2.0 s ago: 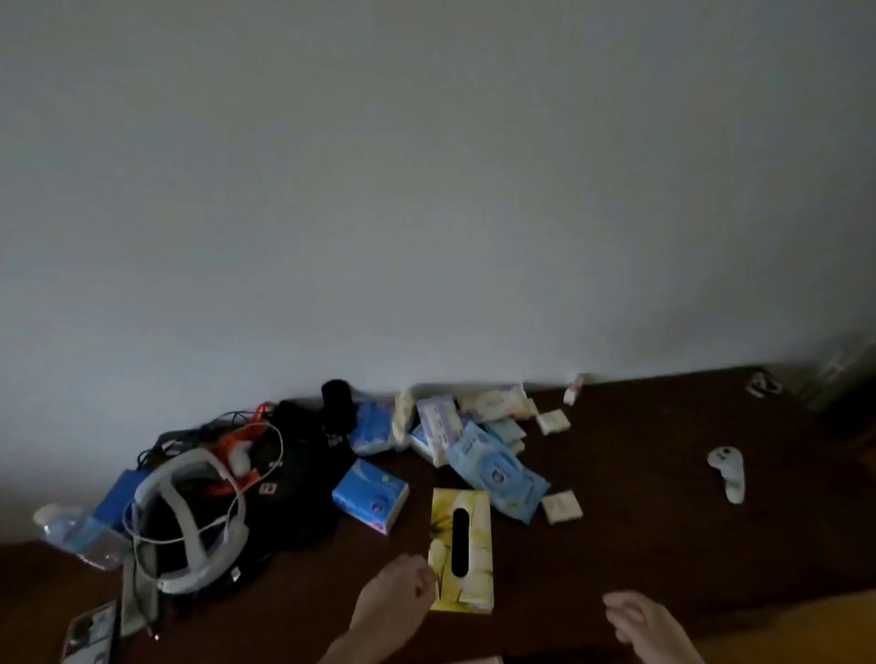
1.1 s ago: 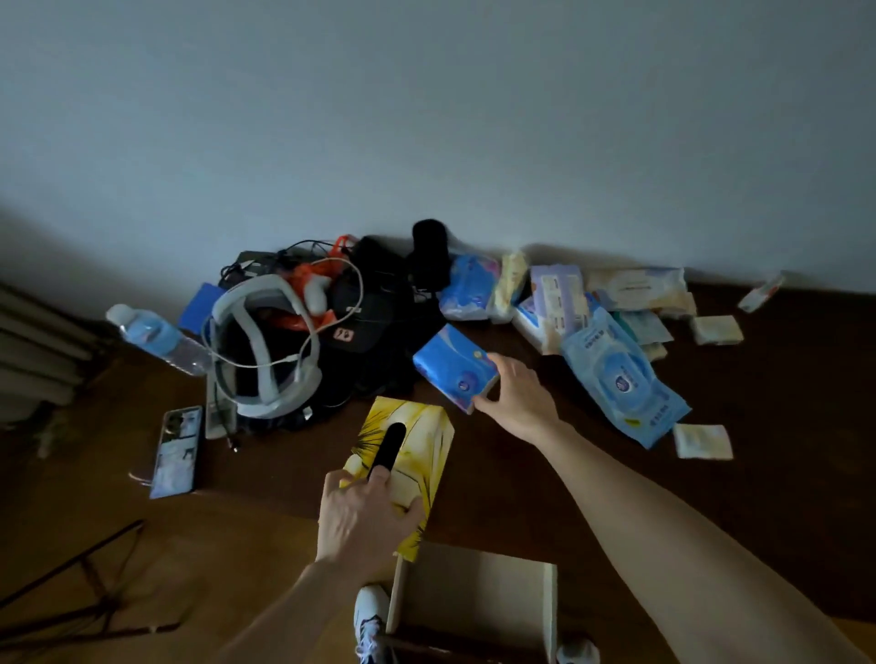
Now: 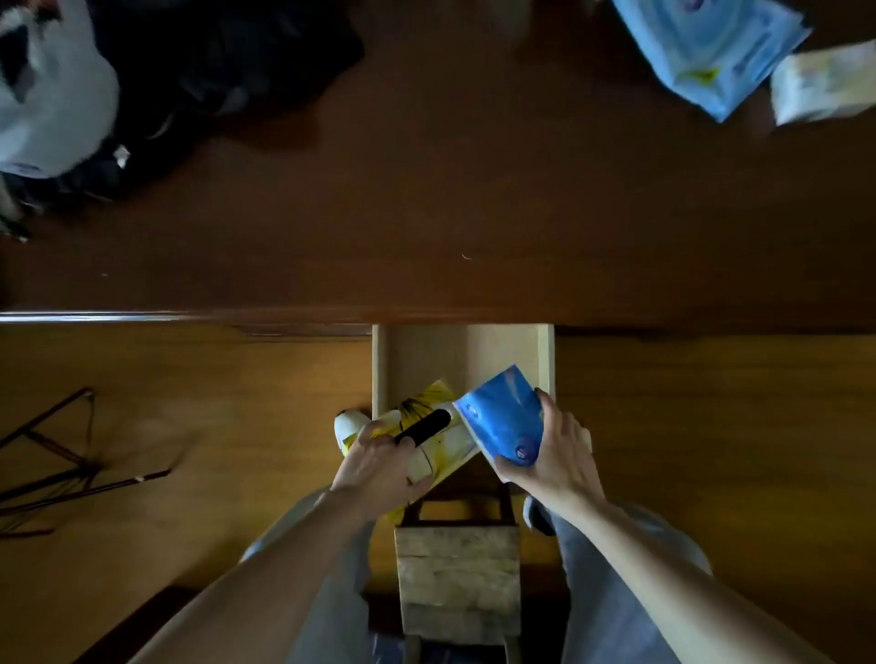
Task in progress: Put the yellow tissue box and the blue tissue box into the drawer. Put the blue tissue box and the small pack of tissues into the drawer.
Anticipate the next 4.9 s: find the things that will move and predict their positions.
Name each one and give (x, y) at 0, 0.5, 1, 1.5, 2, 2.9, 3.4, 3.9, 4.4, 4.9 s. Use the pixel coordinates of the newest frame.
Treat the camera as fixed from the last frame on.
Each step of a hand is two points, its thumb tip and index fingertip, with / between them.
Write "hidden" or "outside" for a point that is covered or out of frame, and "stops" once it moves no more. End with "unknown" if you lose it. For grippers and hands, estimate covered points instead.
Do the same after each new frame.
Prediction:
yellow tissue box: (422, 435) (446, 392) (422, 436) (427, 431) (427, 424) (426, 423) (430, 424) (430, 426) (423, 445) (423, 445)
blue tissue box: (501, 415) (490, 366) (503, 413) (490, 414) (491, 419) (478, 417) (481, 415) (479, 420) (481, 486) (481, 486)
left hand: (434, 475)/(410, 446) (437, 417)/(434, 389) (423, 439)/(403, 447) (430, 420)/(425, 413) (404, 406)/(424, 382) (400, 404)/(423, 382) (439, 411)/(435, 383) (431, 412)/(430, 380) (416, 369)/(431, 356) (445, 146)/(461, 125)
right hand: (496, 463)/(535, 394) (493, 395)/(509, 337) (507, 425)/(519, 368) (490, 425)/(518, 376) (480, 425)/(514, 383) (462, 410)/(481, 378) (478, 414)/(489, 391) (483, 426)/(490, 394) (506, 372)/(497, 351) (529, 157)/(542, 83)

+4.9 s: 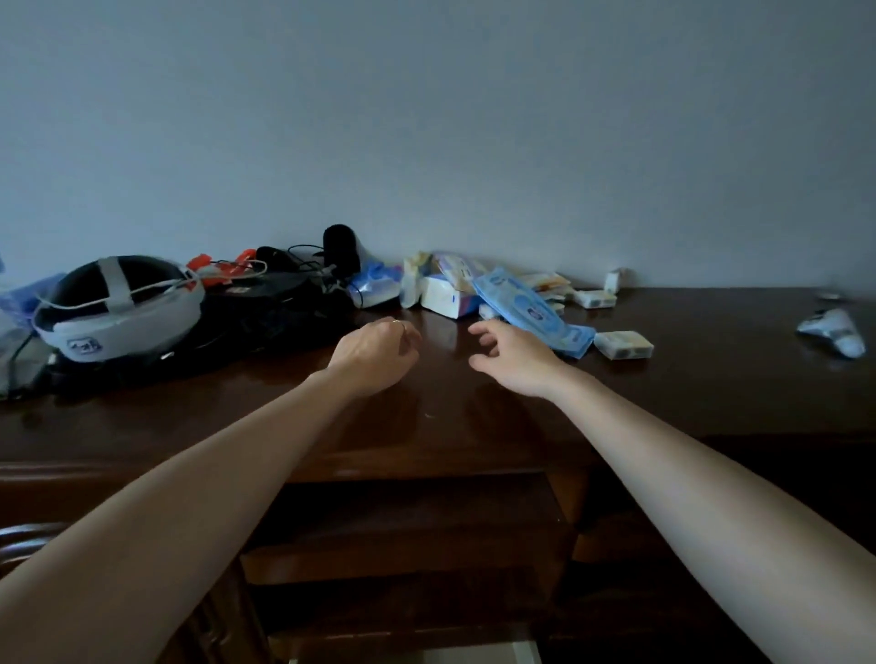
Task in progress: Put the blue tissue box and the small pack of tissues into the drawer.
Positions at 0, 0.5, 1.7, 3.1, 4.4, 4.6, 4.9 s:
blue tissue box: (448, 294) (439, 285) (439, 342) outside outside outside outside
small patterned tissue pack: (489, 311) hidden (484, 360) outside outside outside outside
left hand: (414, 347)/(423, 344) (439, 310)/(423, 280) (443, 376)/(401, 336) outside outside outside outside
right hand: (468, 357)/(468, 327) (433, 297)/(447, 271) (467, 366)/(487, 351) outside outside outside outside

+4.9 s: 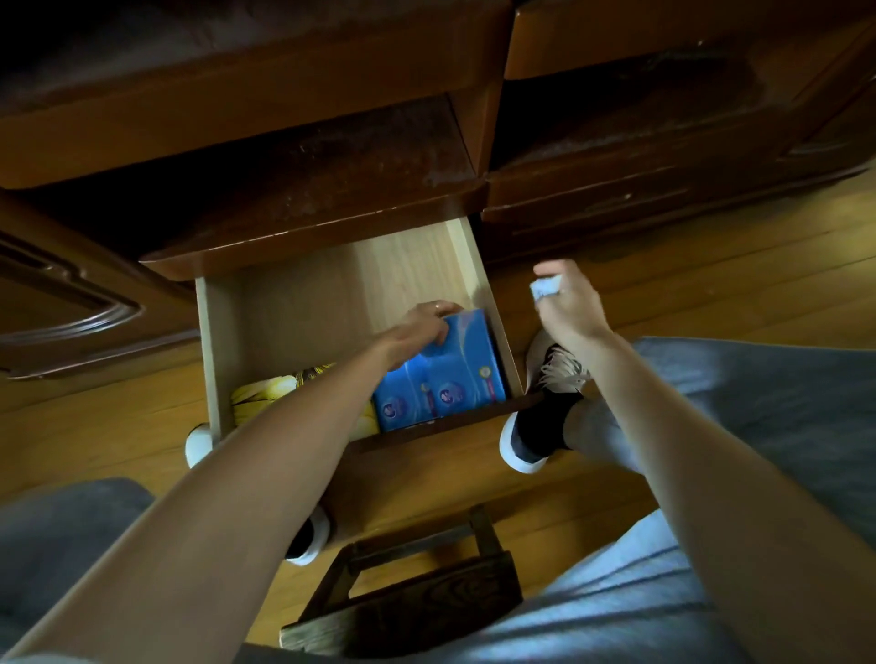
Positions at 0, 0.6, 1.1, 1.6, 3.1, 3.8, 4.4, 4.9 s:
blue tissue box: (463, 364) (465, 366) (467, 363) (465, 360) (445, 368) stops
small patterned tissue pack: (546, 289) (509, 320) (503, 323) (501, 326) (297, 365) (267, 366) (266, 367) (337, 351)
left hand: (437, 342)/(464, 320) (472, 383)/(450, 318) (474, 381)/(449, 303) (457, 399)/(453, 322) (249, 361)/(246, 341) (211, 379)/(214, 371) (213, 378)/(230, 389) (216, 377)/(229, 390)
right hand: (544, 301)/(539, 266) (499, 329)/(494, 306) (496, 333)/(498, 301) (499, 336)/(503, 296) (319, 345)/(319, 335) (282, 357)/(283, 339) (288, 356)/(279, 350) (348, 338)/(343, 341)

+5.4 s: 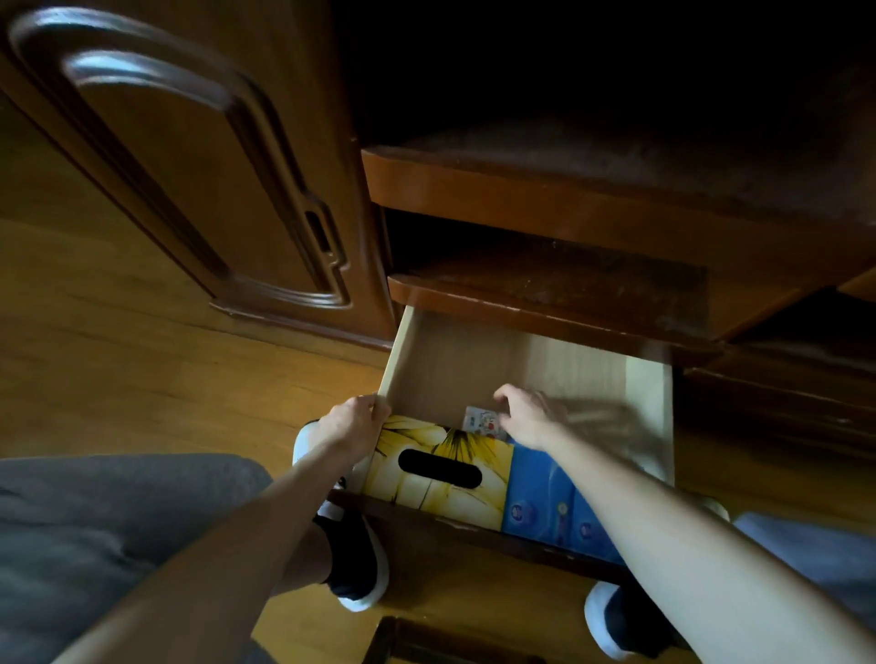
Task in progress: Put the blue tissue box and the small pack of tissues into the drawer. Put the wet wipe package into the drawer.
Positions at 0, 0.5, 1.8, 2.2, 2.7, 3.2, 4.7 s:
light blue wet wipe package: hidden hidden outside outside outside outside (568, 396)
cream and purple wet wipe package: hidden hidden outside outside outside hidden (421, 425)
left hand: (382, 399)/(385, 409) outside outside outside outside outside (392, 392)/(390, 387)
right hand: (498, 412)/(494, 393) outside outside outside outside outside (575, 414)/(569, 373)

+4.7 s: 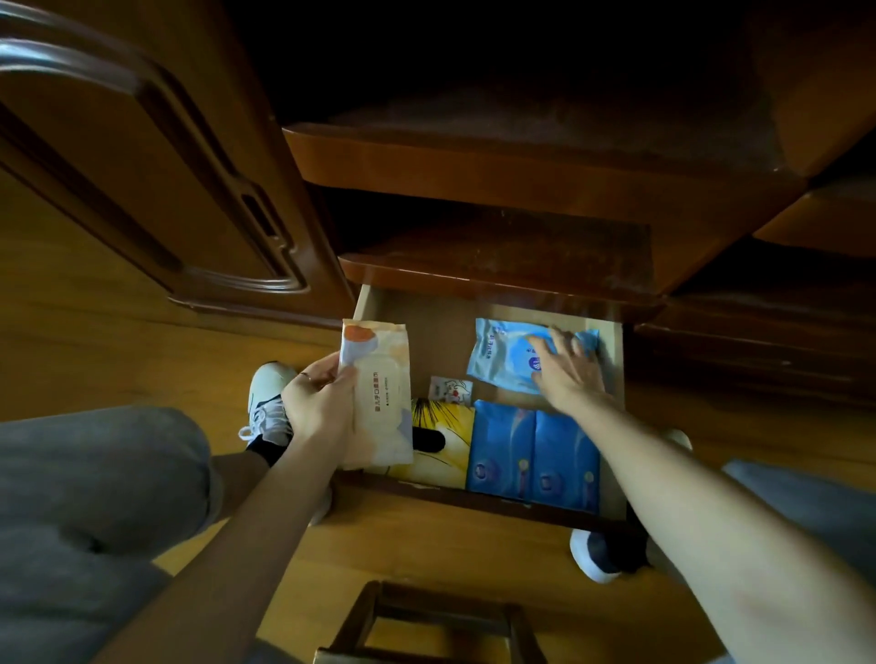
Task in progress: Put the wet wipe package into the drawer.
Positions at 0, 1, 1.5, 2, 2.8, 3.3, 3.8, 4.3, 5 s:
small patterned tissue pack: (450, 392) (428, 373) (389, 377) stops
light blue wet wipe package: (531, 356) (529, 359) (520, 362) (512, 376) (515, 357) stops
cream and purple wet wipe package: (376, 393) (311, 378) (345, 372) (363, 372) (444, 377) (486, 395) (508, 374) (522, 382) (539, 387)
left hand: (350, 364)/(347, 360) (279, 366)/(271, 354) (315, 358)/(314, 348) (335, 353)/(333, 343) (414, 362)/(407, 345) (446, 364)/(443, 363) (430, 390)/(429, 376) (433, 394)/(439, 391) (448, 308)/(461, 285)
right hand: (538, 373)/(532, 334) (438, 379)/(440, 368) (530, 377)/(536, 328) (553, 392)/(527, 350) (460, 367)/(464, 368) (479, 439)/(482, 349) (521, 410)/(509, 354) (529, 381)/(535, 370) (541, 323)/(528, 298)

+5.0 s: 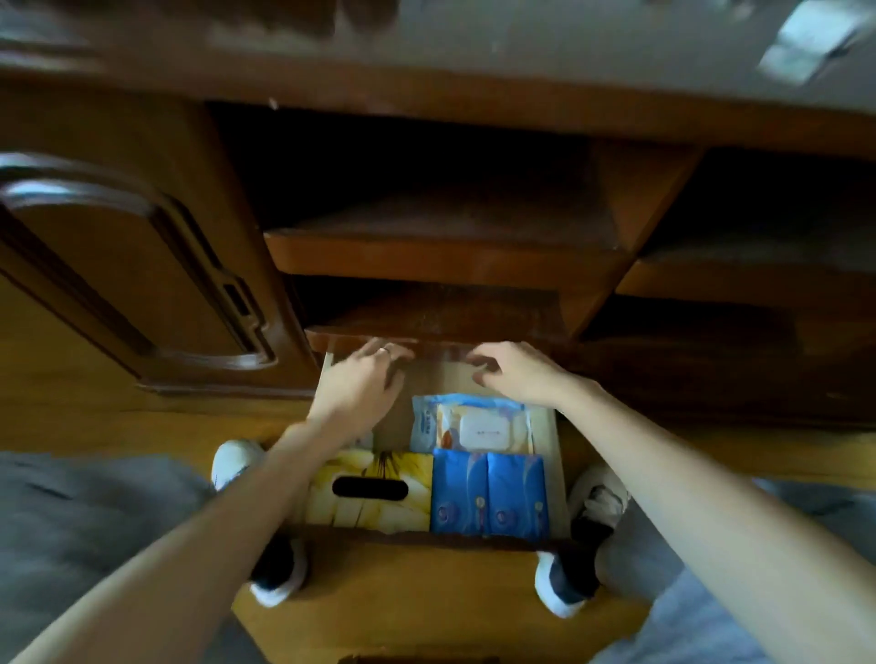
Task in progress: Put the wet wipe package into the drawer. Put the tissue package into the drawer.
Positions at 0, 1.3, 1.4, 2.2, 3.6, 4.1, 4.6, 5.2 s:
crumpled blue tissue package: hidden outside outside (443, 116) (412, 453) (396, 465) (420, 470) (403, 434)
pale yellow tissue package: hidden outside outside (588, 74) (462, 403) (387, 420) (422, 425) (401, 401)
left hand: (400, 369)/(409, 352) outside outside (459, 240)/(456, 160) (404, 441)/(395, 442) (369, 407)/(398, 408) (410, 438)/(364, 407) (326, 424)/(310, 414)
right hand: (474, 376)/(463, 359) outside outside (561, 206)/(592, 144) (451, 429)/(474, 426) (398, 487)/(400, 445) (441, 454)/(451, 437) (415, 414)/(435, 410)

